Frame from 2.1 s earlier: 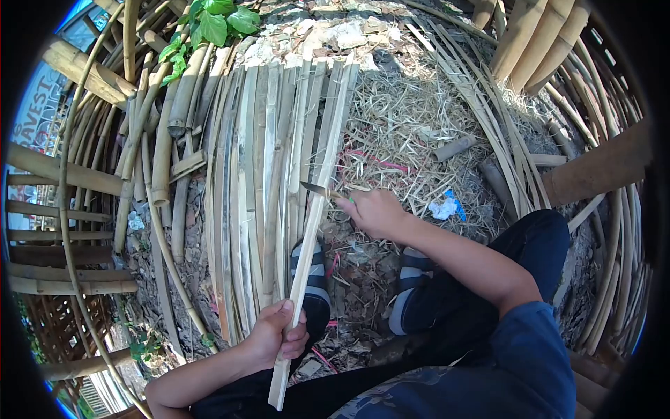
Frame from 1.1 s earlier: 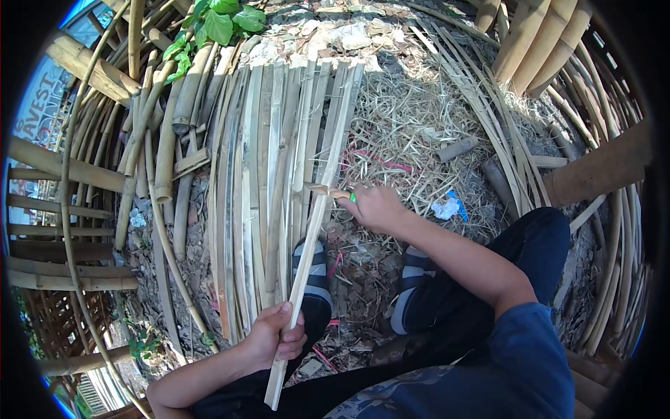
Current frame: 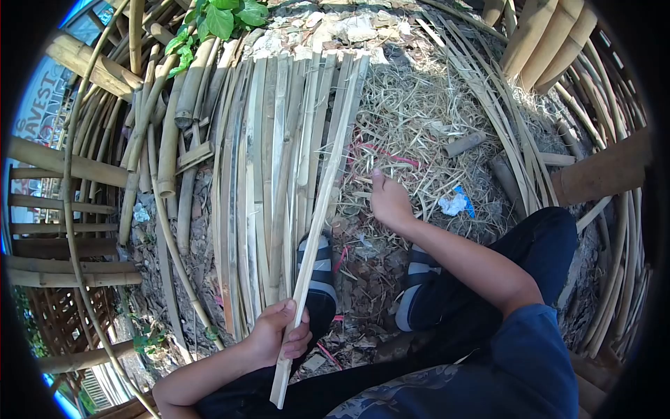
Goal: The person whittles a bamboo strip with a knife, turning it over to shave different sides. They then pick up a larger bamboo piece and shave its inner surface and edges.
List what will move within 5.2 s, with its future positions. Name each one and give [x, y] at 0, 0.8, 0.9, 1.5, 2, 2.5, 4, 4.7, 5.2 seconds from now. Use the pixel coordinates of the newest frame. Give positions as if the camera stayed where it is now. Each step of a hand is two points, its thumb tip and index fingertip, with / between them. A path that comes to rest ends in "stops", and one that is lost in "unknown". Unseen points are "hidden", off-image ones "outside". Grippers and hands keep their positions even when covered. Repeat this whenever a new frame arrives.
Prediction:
long pale bamboo strip: [314, 230] [320, 247] [320, 248] [323, 256] [322, 252] [322, 252] [320, 247] stops
knife with green handle: [378, 176] [329, 304] [329, 301] [328, 299] [330, 294] [325, 305] [350, 240] [333, 273] [331, 268]
left hand: [294, 302]/[305, 319] [319, 317]/[328, 327] [318, 316]/[327, 326] [322, 316]/[333, 324] [323, 313]/[332, 323] [324, 318]/[332, 326] [318, 313]/[324, 323] [323, 313]/[328, 325] [323, 313]/[328, 326]
right hand: [375, 170]/[377, 191] [331, 313]/[351, 297] [331, 308]/[350, 292] [329, 308]/[351, 298] [332, 304]/[353, 287] [326, 311]/[349, 302] [354, 251]/[373, 247] [334, 281]/[356, 263] [333, 273]/[354, 264]

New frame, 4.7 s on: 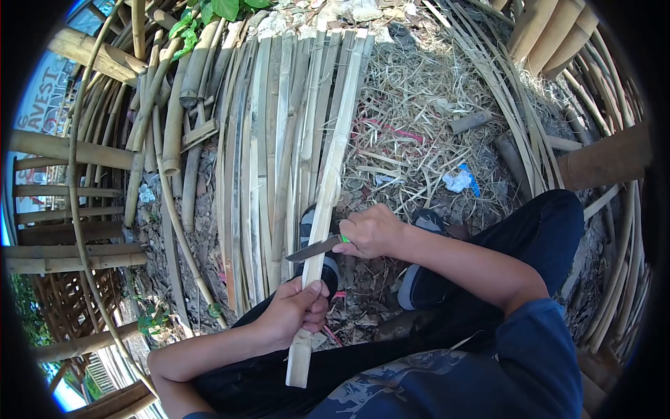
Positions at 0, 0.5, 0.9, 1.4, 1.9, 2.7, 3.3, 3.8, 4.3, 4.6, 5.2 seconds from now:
long pale bamboo strip: [323, 213] [323, 211] [323, 212] [318, 207] [322, 207] [317, 204] [315, 200] [306, 199] [292, 244] [307, 278] [340, 312]
knife with green handle: [333, 242] [331, 237] [340, 204] [354, 182] [343, 176] [329, 190] [341, 162] [361, 93] [407, 87] [430, 109] [409, 126]
left hand: [321, 281]/[325, 293] [320, 281]/[326, 295] [318, 282]/[323, 296] [310, 279]/[315, 293] [314, 279]/[319, 295] [307, 278]/[312, 292] [302, 273]/[307, 288] [289, 283]/[302, 298] [272, 359]/[285, 363] outside [302, 407]/[280, 401]
right hand: [333, 250]/[356, 233] [332, 242]/[355, 234] [339, 210]/[362, 201] [354, 187]/[375, 187] [346, 182]/[365, 173] [333, 188]/[351, 190] [344, 167]/[359, 155] [367, 91]/[382, 104] [399, 84]/[409, 101] [420, 99]/[423, 121] [406, 129]/[401, 152]

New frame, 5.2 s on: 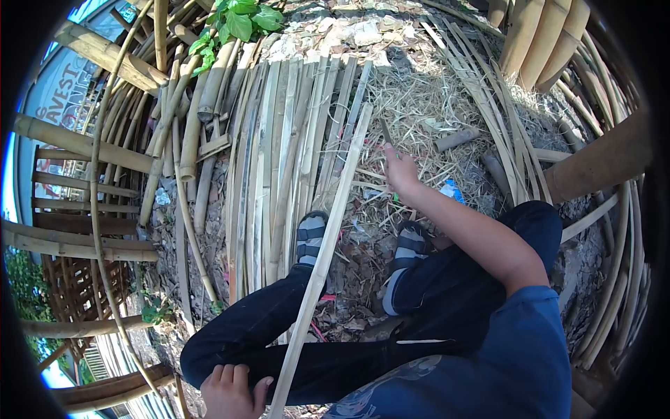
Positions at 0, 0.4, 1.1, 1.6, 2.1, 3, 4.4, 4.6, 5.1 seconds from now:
long pale bamboo strip: [311, 296] [338, 278] [305, 235] [292, 251] [294, 261] [290, 276] [285, 278] [287, 281] [291, 277]
knife with green handle: [390, 145] [392, 137] [331, 184] [303, 274] [299, 285] [304, 292] [301, 285] [306, 292] [327, 235]
left hand: [269, 375]/[251, 367] [352, 263]/[355, 268] [285, 305]/[301, 305] [283, 298]/[294, 290] [287, 291]/[298, 293] [290, 295]/[299, 299] [278, 290]/[285, 314] [282, 297]/[289, 317] [275, 302]/[286, 332]
right hand: [387, 147]/[384, 168] [398, 137]/[389, 159] [335, 194]/[354, 210] [298, 277]/[319, 268] [293, 291]/[315, 286] [297, 302]/[325, 282] [294, 292]/[318, 291] [295, 301]/[320, 288] [321, 241]/[343, 247]

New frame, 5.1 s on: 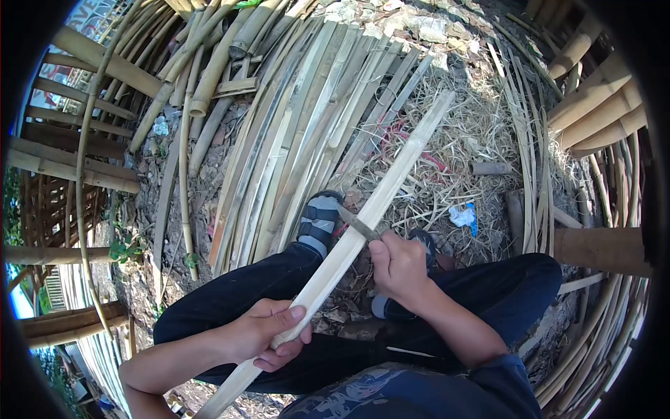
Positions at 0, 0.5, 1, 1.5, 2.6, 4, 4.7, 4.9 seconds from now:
long pale bamboo strip: [327, 278] [327, 265] [336, 251] [343, 258] [343, 257] [336, 260] [351, 242] [345, 232]
knife with green handle: [372, 236] [348, 275] [342, 275] [340, 283] [346, 277] [467, 172] [363, 251] [366, 233]
left hand: [301, 305]/[308, 340] [305, 302]/[306, 326] [308, 288]/[312, 315] [314, 302]/[313, 324] [316, 305]/[315, 323] [291, 319]/[297, 342] [300, 318]/[296, 332] [295, 312]/[293, 327]
right hand: [366, 243]/[383, 253] [337, 284]/[367, 272] [331, 289]/[359, 275] [325, 294]/[356, 270] [334, 287]/[375, 266] [467, 171]/[457, 191] [360, 262]/[392, 246] [366, 246]/[401, 233]

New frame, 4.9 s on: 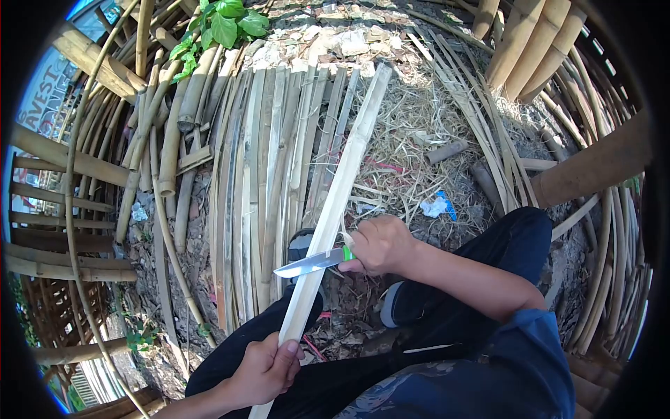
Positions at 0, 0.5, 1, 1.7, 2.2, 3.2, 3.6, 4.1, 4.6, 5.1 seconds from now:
long pale bamboo strip: [315, 262] [335, 280] [306, 267] [309, 275] [292, 273] [299, 281] [290, 286] [303, 275] [303, 281] [300, 270]
knife with green handle: [335, 257] [430, 128] [309, 294] [317, 291] [363, 193] [302, 313] [341, 224] [320, 293] [334, 266] [318, 288]
left hand: [295, 343]/[299, 357] [299, 370]/[301, 386] [290, 332]/[300, 347] [295, 334]/[295, 347] [282, 340]/[285, 353] [292, 332]/[298, 344] [287, 341]/[292, 353] [291, 339]/[298, 352] [290, 341]/[292, 353] [283, 342]/[292, 356]
right hand: [339, 268]/[367, 245] [426, 130]/[430, 145] [307, 308]/[332, 293] [317, 300]/[350, 279] [366, 203]/[383, 210] [305, 324]/[327, 308] [335, 234]/[356, 241] [317, 305]/[341, 292] [329, 276]/[354, 261] [318, 293]/[343, 284]

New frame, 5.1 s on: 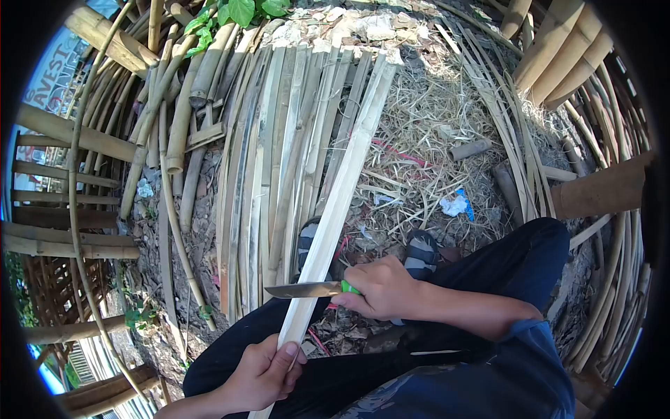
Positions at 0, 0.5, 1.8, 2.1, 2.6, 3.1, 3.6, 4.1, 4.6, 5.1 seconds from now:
long pale bamboo strip: [316, 267] [328, 272] [321, 268] [329, 277] [329, 272] [341, 284] [339, 274] [383, 290] [318, 275] [296, 280]
knife with green handle: [335, 288] [387, 190] [344, 264] [364, 238] [380, 213] [458, 145] [450, 161] [479, 164] [421, 204] [365, 233]
left hand: [294, 345]/[302, 360] [301, 357]/[307, 371] [295, 342]/[305, 361] [301, 352]/[309, 372] [301, 349]/[306, 367] [301, 370]/[303, 386] [299, 360]/[310, 377] [332, 333]/[347, 335] [334, 311]/[325, 313] [310, 314]/[300, 317]
right hand: [335, 294]/[361, 284] [382, 208]/[404, 213] [349, 265]/[371, 259] [362, 250]/[380, 239] [377, 223]/[403, 213] [458, 139]/[444, 166] [438, 146]/[426, 167] [456, 148]/[449, 155] [420, 203]/[415, 222] [356, 253]/[378, 243]

